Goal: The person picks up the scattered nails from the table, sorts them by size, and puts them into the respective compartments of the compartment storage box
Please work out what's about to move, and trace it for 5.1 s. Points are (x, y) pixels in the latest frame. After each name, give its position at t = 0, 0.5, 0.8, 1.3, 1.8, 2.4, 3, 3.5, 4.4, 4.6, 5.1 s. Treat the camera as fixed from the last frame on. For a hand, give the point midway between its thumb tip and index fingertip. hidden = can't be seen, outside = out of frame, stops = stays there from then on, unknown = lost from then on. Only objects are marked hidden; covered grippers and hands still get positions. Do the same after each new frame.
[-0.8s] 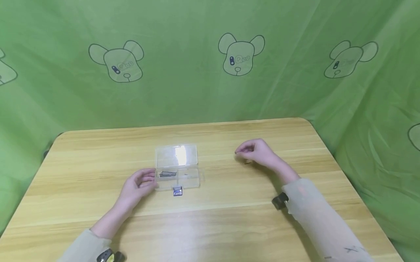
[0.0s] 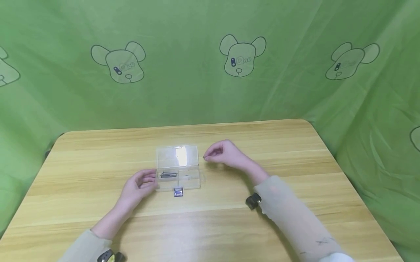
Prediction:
small silver nail: (204, 159) (190, 166) (189, 169) (189, 170) (191, 174) stops
right hand: (216, 158) (202, 166) (199, 168) (199, 167) (212, 160) (235, 154) (250, 156) (257, 160) (258, 164) stops

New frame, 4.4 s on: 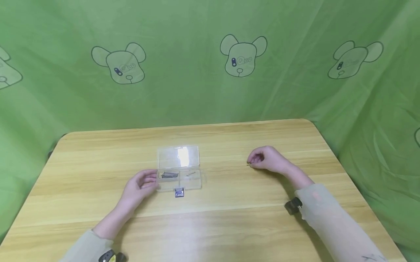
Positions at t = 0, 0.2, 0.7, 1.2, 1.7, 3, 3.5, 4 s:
small dark nail: (250, 164) (250, 164) (250, 164) (242, 163) (221, 162) (190, 171) (191, 176) (191, 176)
right hand: (259, 164) (259, 164) (260, 164) (251, 163) (232, 162) (201, 171) (203, 169) unknown

